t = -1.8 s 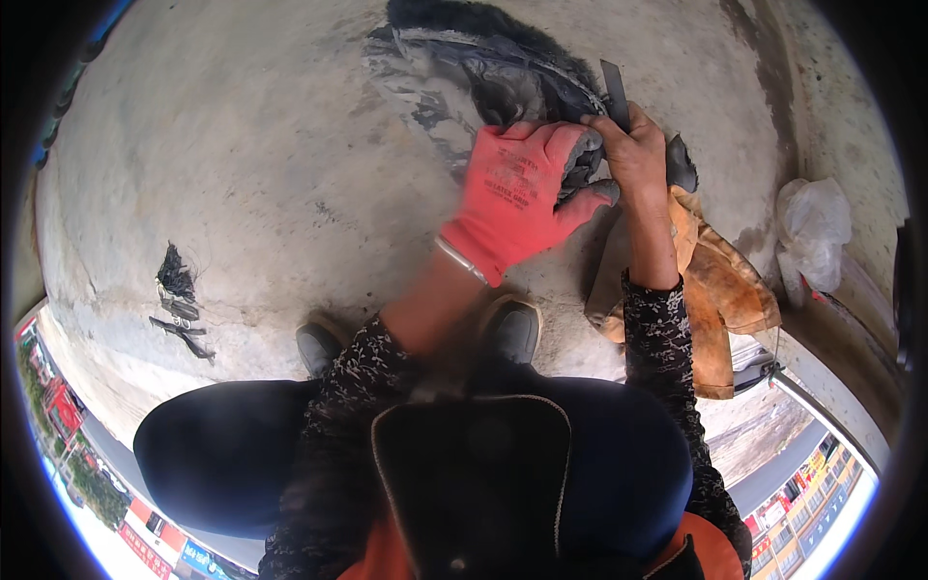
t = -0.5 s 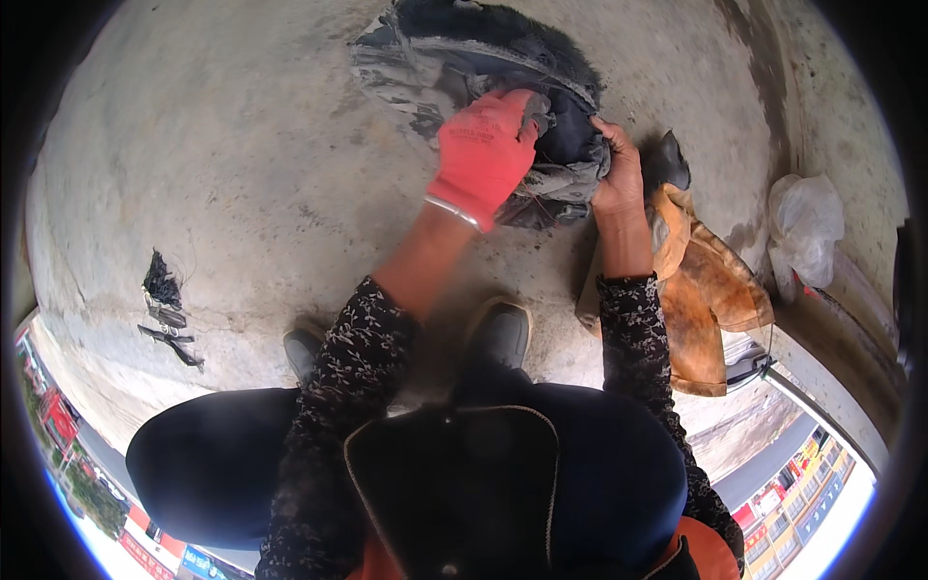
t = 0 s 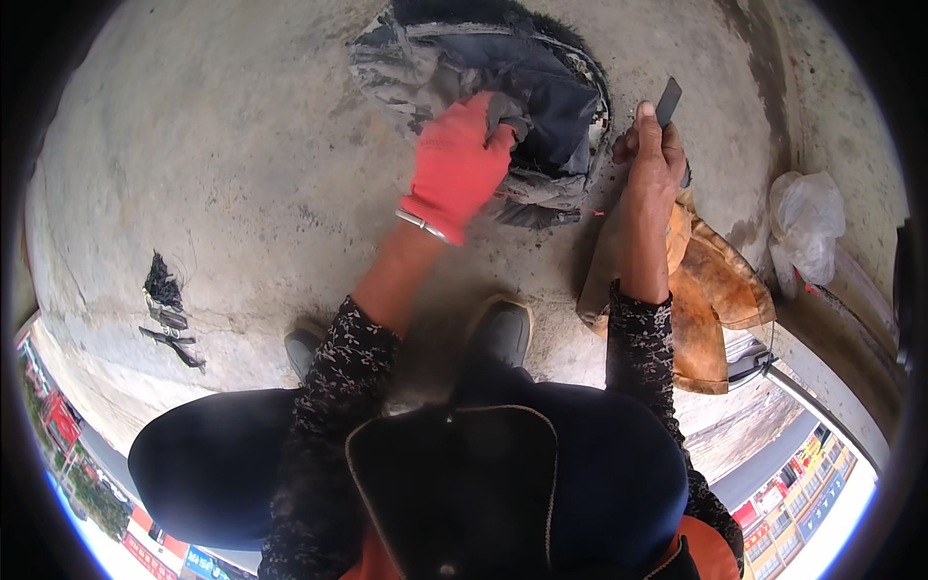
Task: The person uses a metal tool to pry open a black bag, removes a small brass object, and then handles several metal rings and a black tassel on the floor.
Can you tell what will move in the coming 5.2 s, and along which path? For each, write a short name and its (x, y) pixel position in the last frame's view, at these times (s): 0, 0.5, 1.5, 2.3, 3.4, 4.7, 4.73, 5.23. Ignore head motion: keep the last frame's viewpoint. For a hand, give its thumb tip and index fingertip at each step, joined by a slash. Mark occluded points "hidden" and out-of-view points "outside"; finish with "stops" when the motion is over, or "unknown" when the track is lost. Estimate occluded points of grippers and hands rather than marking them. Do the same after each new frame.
worn black bag: (500, 99) (496, 97) (494, 100) (488, 98) (487, 103) (478, 117) stops
flat metal blade: (667, 106) (640, 106) (599, 104) (583, 125) hidden hidden hidden hidden
left hand: (507, 124)/(499, 103) (512, 127)/(509, 116) (508, 130)/(493, 133) (497, 178)/(533, 135) (537, 194)/(543, 167) (524, 168)/(511, 157) (521, 170)/(510, 159) (512, 173)/(509, 159)
right hand: (648, 114)/(635, 121) (622, 123)/(603, 130) (597, 133)/(592, 134) (580, 148)/(580, 139) (568, 143)/(560, 145) (568, 134)/(552, 133) stops

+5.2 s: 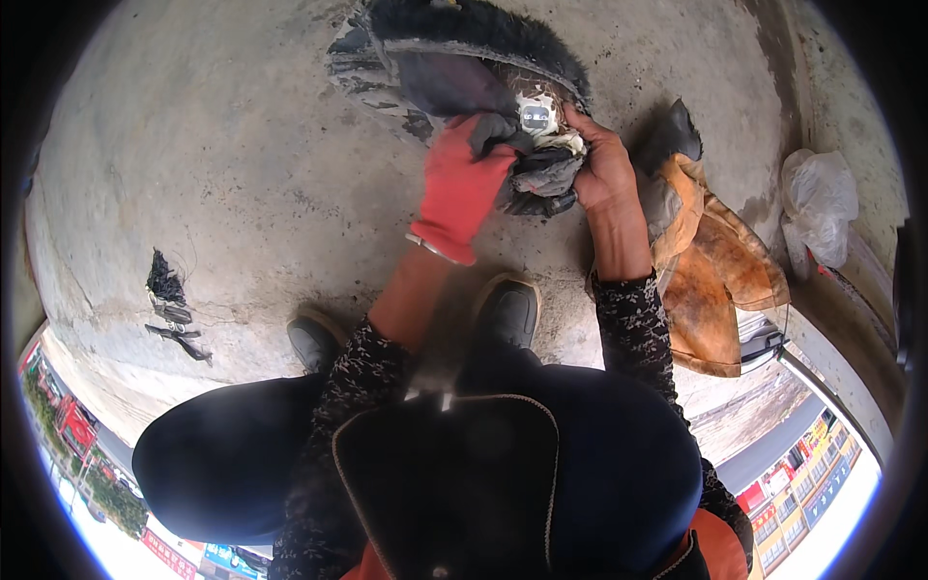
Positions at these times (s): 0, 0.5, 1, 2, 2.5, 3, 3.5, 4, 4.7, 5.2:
worn black bag: (471, 91) (473, 91) (470, 91) (470, 91) (470, 91) (469, 87) (467, 86) (227, 175) stops
flat metal blade: hidden hidden hidden hidden hidden hidden hidden (640, 115) (488, 33) (333, 2)
left hand: (511, 146)/(508, 132) (504, 147)/(505, 130) (510, 148)/(505, 119) (515, 143)/(511, 118) (511, 146)/(510, 117) (528, 144)/(509, 104) (529, 138)/(514, 101) (405, 69)/(407, 59) (337, 282)/(326, 283) (265, 244)/(263, 233)
right hand: (568, 104)/(548, 102) (567, 105)/(547, 103) (567, 106)/(548, 103) (569, 105)/(550, 101) (568, 105)/(551, 101) (567, 103)/(551, 102) (559, 108)/(545, 105) (638, 115)/(618, 125) (613, 74)/(615, 74) (333, 15)/(364, 7)

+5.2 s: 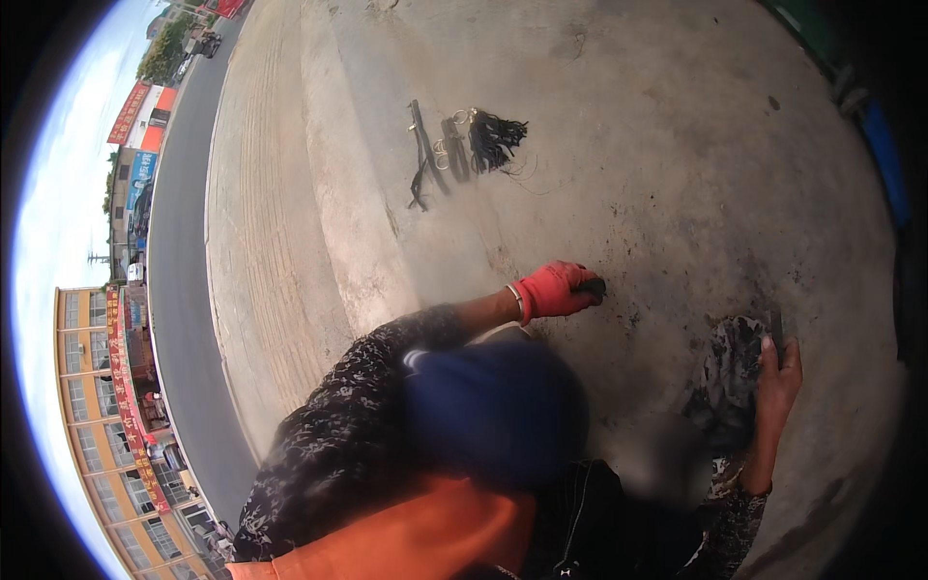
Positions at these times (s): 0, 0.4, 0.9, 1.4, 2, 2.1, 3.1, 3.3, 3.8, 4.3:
flat metal blade: (776, 333) (656, 273) (679, 284) (672, 279) (669, 277) (670, 278) (628, 253) (632, 242) stops
black tassel with brass fittings: (496, 138) (496, 138) (507, 139) (470, 142) (457, 143) (476, 141) (573, 270) (569, 272) (546, 268) (519, 257)
black zipper strip: (423, 149) (423, 149) (437, 112) (434, 113) (444, 111) (475, 111) (539, 200) (543, 206) (527, 210) (515, 225)
black straps with metal clasp: (455, 149) (455, 149) (472, 126) (456, 131) (447, 129) (471, 126) (543, 240) (528, 249) (477, 224) (455, 231)
left hand: (592, 295)/(595, 285) (421, 146)/(414, 159) (503, 128)/(459, 116) (457, 125)/(456, 125) (452, 127)/(451, 114) (480, 130)/(475, 116) (554, 254)/(551, 243) (518, 250)/(524, 243) (470, 227)/(479, 224) (441, 232)/(452, 227)
right hand: (770, 344)/(771, 355) (662, 287)/(675, 290) (677, 302)/(687, 316) (670, 297)/(679, 306) (666, 294)/(676, 305) (668, 295)/(678, 307) (627, 269)/(637, 273) (640, 253)/(649, 248) (569, 246)/(583, 232) (529, 256)/(529, 244)

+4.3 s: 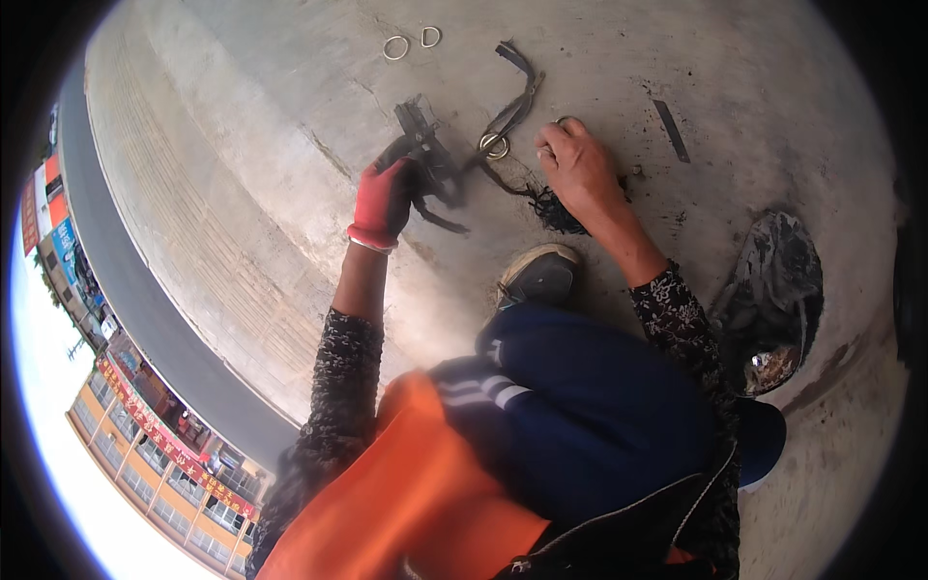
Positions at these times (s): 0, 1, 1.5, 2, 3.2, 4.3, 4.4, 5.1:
black zipper strip: (508, 116) (632, 115) (747, 235) (590, 144) (677, 187) stops
short black strap: hidden hidden hidden hidden (552, 178) (543, 208) (549, 209) (570, 202)
round brass ring: hidden hidden hidden hidden (544, 179) (532, 180) (539, 179) (570, 190)
left hand: (410, 157)/(420, 141) (495, 145)/(487, 130) (496, 153)/(487, 144) (506, 161)/(492, 149) (520, 170)/(517, 140) (515, 186)/(525, 183) (516, 189)/(524, 188) (529, 202)/(532, 196)
right hand: (541, 156)/(537, 140) (682, 128)/(658, 128) (892, 335)/(882, 255) (587, 147)/(569, 157) (548, 174)/(560, 183) (540, 184)/(537, 179) (546, 179)/(546, 173) (587, 128)/(595, 121)

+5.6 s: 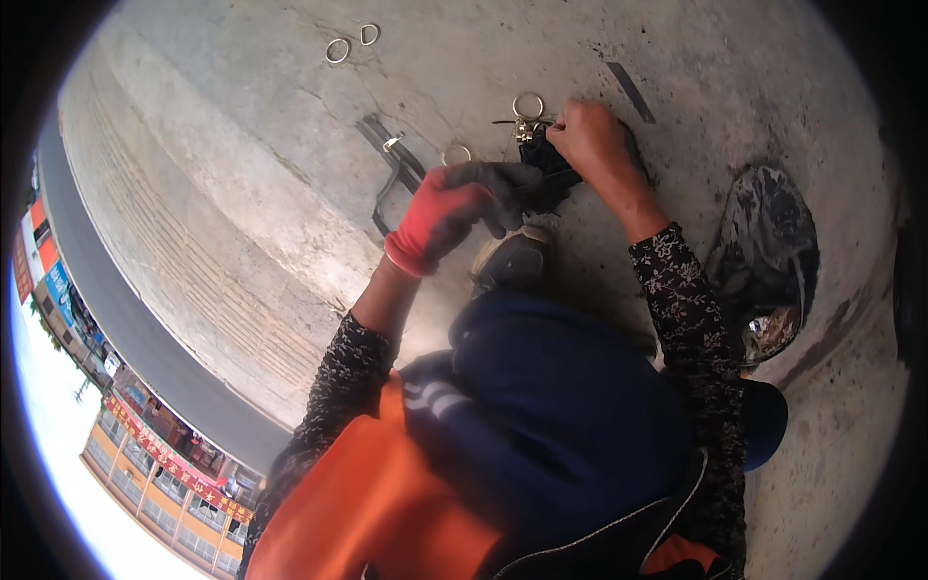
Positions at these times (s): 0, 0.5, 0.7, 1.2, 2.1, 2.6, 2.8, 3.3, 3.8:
short black strap: (548, 178) (549, 167) (591, 168) stops
round brass ring: (551, 136) (572, 112) (580, 100) (519, 119) (526, 176) (517, 174) (518, 173) (513, 177) (511, 183)
round brass ring: (457, 157) (457, 157) (457, 157) (457, 157) (457, 157) (473, 164) (480, 167) (493, 167) (502, 168)
left hand: (488, 194)/(504, 196) (476, 155)/(494, 155) (485, 159)/(496, 162) (500, 165)/(507, 148) (464, 173)/(457, 152) (463, 159)/(455, 142) (478, 184)/(482, 155) (485, 174)/(489, 144) (501, 174)/(515, 159)
right hand: (557, 126)/(569, 121) (575, 116)/(584, 106) (569, 103)/(576, 83) (532, 141)/(524, 112) (528, 162)/(529, 151) (510, 160)/(515, 153) (515, 157)/(512, 150) (514, 173)/(504, 149) (512, 180)/(513, 163)

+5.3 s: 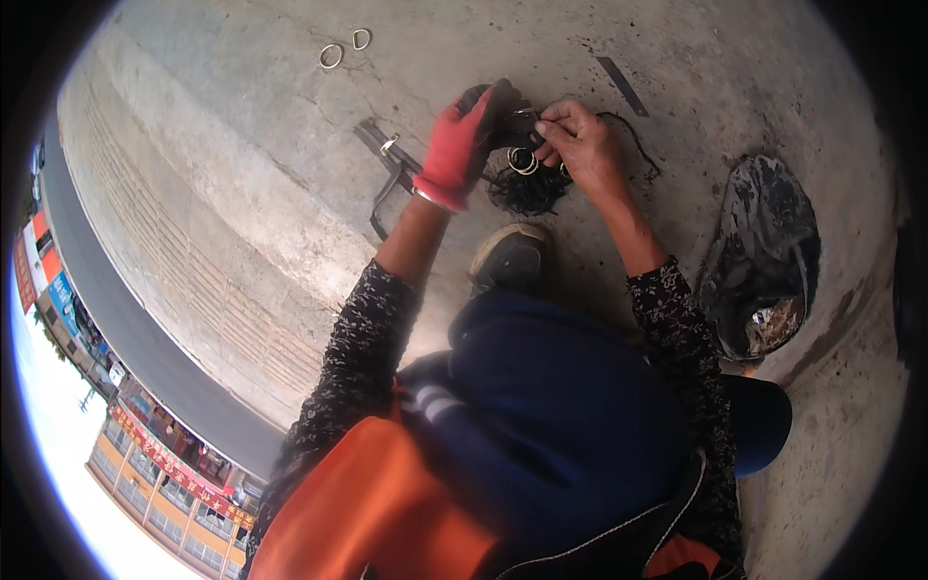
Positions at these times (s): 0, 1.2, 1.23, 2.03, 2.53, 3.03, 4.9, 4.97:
round metal ring: (331, 57) (324, 60) (326, 59) (482, 91) (515, 130) (516, 151) stops
metal D-ring: (361, 39) (361, 39) (361, 39) (361, 39) (361, 39) (361, 39) (514, 119) (513, 119)
left hand: (493, 90)/(511, 94) (321, 59)/(315, 57) (322, 59)/(317, 58) (467, 98)/(472, 74) (483, 134)/(501, 112) (502, 154)/(510, 126) (491, 116)/(498, 75) (492, 119)/(503, 76)
right hand: (539, 125)/(542, 119) (538, 128)/(537, 123) (538, 127)/(537, 122) (523, 133)/(527, 127) (523, 138)/(524, 116) (521, 129)/(518, 127) (519, 131)/(526, 112) (520, 131)/(526, 111)

